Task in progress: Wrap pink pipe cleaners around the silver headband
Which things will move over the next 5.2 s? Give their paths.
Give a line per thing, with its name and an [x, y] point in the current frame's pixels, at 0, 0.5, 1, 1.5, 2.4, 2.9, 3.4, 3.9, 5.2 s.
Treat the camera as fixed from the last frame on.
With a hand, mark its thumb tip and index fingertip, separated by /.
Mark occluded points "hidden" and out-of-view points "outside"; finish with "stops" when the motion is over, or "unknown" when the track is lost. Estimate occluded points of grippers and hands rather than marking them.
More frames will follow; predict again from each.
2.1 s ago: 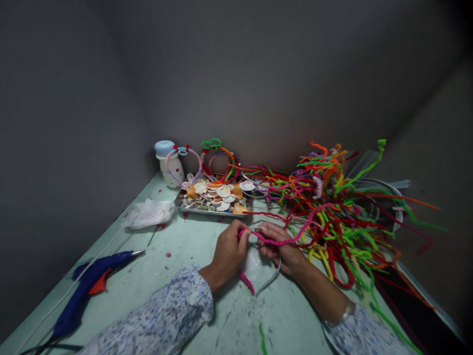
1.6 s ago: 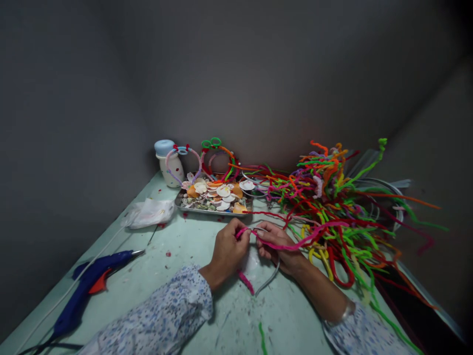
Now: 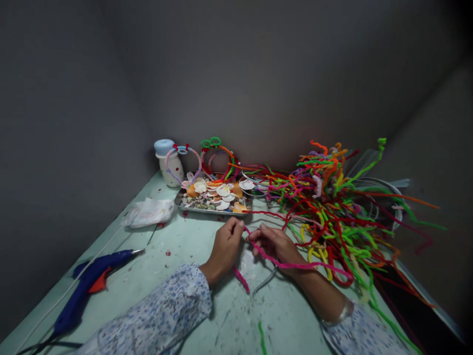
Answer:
silver headband: [274, 271] [279, 255] [281, 253] [283, 255] [283, 253] [280, 249] [282, 251] [281, 250] [283, 256]
pink pipe cleaner: [263, 253] [262, 257] [262, 251] [266, 254] [264, 221] [263, 221] [264, 216] stops
left hand: [243, 223]/[243, 234] [244, 223]/[244, 233] [244, 222]/[244, 234] [246, 223]/[246, 234] [252, 225]/[252, 237] [251, 223]/[251, 234] stops
right hand: [260, 224]/[250, 238] [266, 220]/[252, 241] [260, 232]/[257, 236] [253, 240]/[253, 239] [275, 214]/[267, 216] [264, 224]/[261, 220] [268, 223]/[264, 227] [280, 217]/[274, 218] [264, 227]/[262, 226]

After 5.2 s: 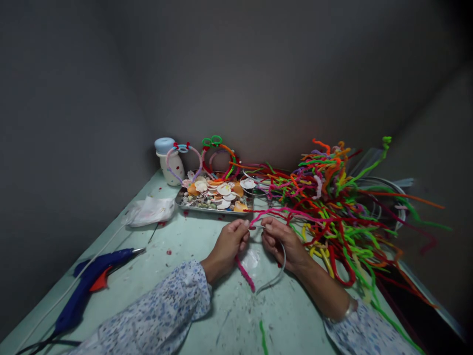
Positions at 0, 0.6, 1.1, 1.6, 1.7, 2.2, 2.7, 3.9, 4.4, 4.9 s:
pink pipe cleaner: [265, 212] [263, 209] [261, 205] [262, 212] [262, 212] [263, 213] [262, 211] [263, 225] [263, 228] [264, 231]
left hand: [250, 221]/[249, 232] [251, 226]/[251, 228] [252, 225]/[251, 227] [252, 225]/[251, 227] [252, 225]/[252, 227] [254, 228]/[253, 227] [252, 227]/[252, 226] [251, 225]/[252, 230] [253, 225]/[249, 234] [253, 230]/[249, 235]
right hand: [266, 226]/[264, 225] [264, 226]/[261, 225] [263, 227]/[255, 221] [263, 227]/[257, 221] [264, 227]/[258, 222] [264, 226]/[259, 223] [264, 226]/[258, 223] [263, 228]/[255, 226] [261, 230]/[256, 231] [262, 230]/[256, 230]

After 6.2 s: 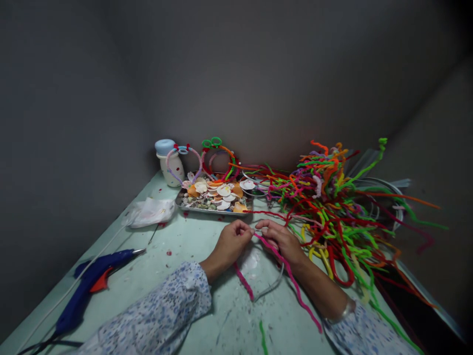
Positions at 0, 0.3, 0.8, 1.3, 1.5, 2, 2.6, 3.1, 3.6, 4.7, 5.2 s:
silver headband: [282, 266] [283, 266] [282, 267] [282, 267] [282, 266] [280, 253] [279, 246] [269, 238] [265, 236] [268, 240] [277, 245]
pink pipe cleaner: [265, 243] [264, 243] [264, 243] [265, 244] [265, 245] [264, 247] [263, 240] [262, 242] [256, 248] [262, 222] [263, 228]
left hand: [255, 230]/[250, 234] [253, 230]/[251, 235] [252, 231]/[252, 233] [251, 232]/[252, 234] [251, 233]/[251, 234] [250, 228]/[249, 230] [249, 222]/[247, 226] [244, 218]/[241, 223] [244, 219]/[242, 225] [248, 221]/[245, 227] [253, 223]/[252, 233]
right hand: [263, 231]/[257, 228] [263, 230]/[257, 228] [263, 230]/[257, 228] [263, 231]/[257, 228] [263, 231]/[257, 229] [265, 222]/[253, 224] [272, 215]/[254, 220] [262, 235]/[256, 232] [254, 246]/[244, 238] [273, 217]/[266, 220] [256, 230]/[255, 228]

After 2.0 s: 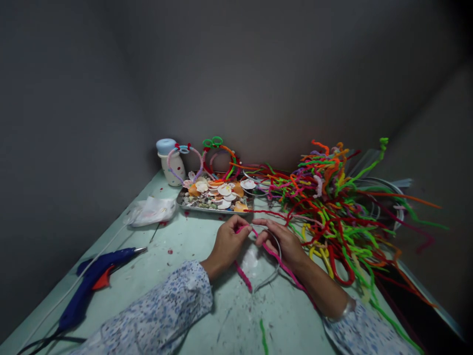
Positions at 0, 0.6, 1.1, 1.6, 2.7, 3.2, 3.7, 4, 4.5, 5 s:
silver headband: [280, 252] [279, 245] [270, 237] [266, 235] [268, 239] [278, 244] [291, 250] [293, 253] [292, 248] [294, 252]
pink pipe cleaner: [265, 246] [264, 239] [263, 241] [256, 247] [263, 222] [264, 227] [264, 227] [265, 224] stops
left hand: [250, 227]/[250, 229] [250, 221]/[248, 225] [245, 217]/[242, 222] [245, 218]/[242, 224] [248, 220]/[246, 227] [253, 222]/[253, 232] [253, 222]/[251, 230] [255, 223]/[251, 231] [251, 221]/[256, 232] [258, 230]/[263, 240]
right hand: [266, 221]/[254, 223] [272, 215]/[255, 219] [262, 234]/[257, 231] [255, 245]/[245, 237] [273, 216]/[267, 219] [256, 229]/[255, 227] [259, 227]/[255, 230] [259, 230]/[258, 231] [262, 225]/[259, 232] [262, 223]/[262, 229]

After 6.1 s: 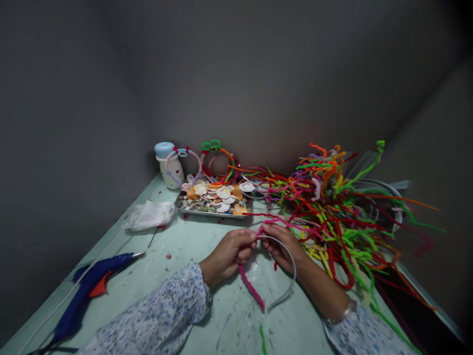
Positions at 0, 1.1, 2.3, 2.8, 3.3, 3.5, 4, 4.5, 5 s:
silver headband: [291, 256] [283, 261] stops
left hand: [257, 236]/[255, 242] [257, 235]/[255, 238] [254, 234]/[252, 236] [254, 233]/[252, 234] [255, 233]/[253, 235] [255, 233]/[252, 235] [255, 232]/[252, 234] [254, 231]/[251, 231] [253, 230]/[251, 230]
right hand: [263, 225]/[264, 231] [259, 231]/[260, 230] [257, 233]/[257, 233] [258, 233]/[257, 233] [258, 236]/[257, 235] [258, 236]/[256, 235] [259, 235]/[256, 233] stops

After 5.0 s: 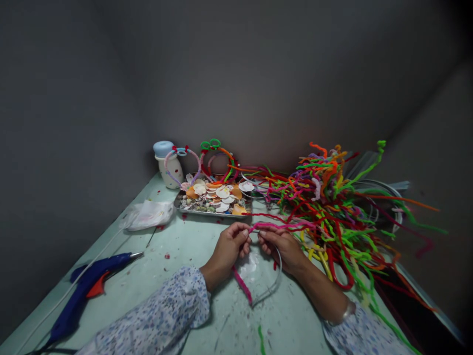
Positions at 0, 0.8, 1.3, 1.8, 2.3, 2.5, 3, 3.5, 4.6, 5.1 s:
silver headband: [280, 259] [280, 265] [279, 266] [280, 266] stops
pink pipe cleaner: [262, 225] [263, 232] [262, 234] [263, 239] [264, 237] [264, 237] [265, 244] [265, 244] [266, 255] [266, 255]
left hand: [252, 230]/[251, 230] [251, 227]/[249, 240] [253, 231]/[248, 240] [254, 233]/[248, 240] [253, 230]/[248, 239] [254, 231]/[248, 240] stops

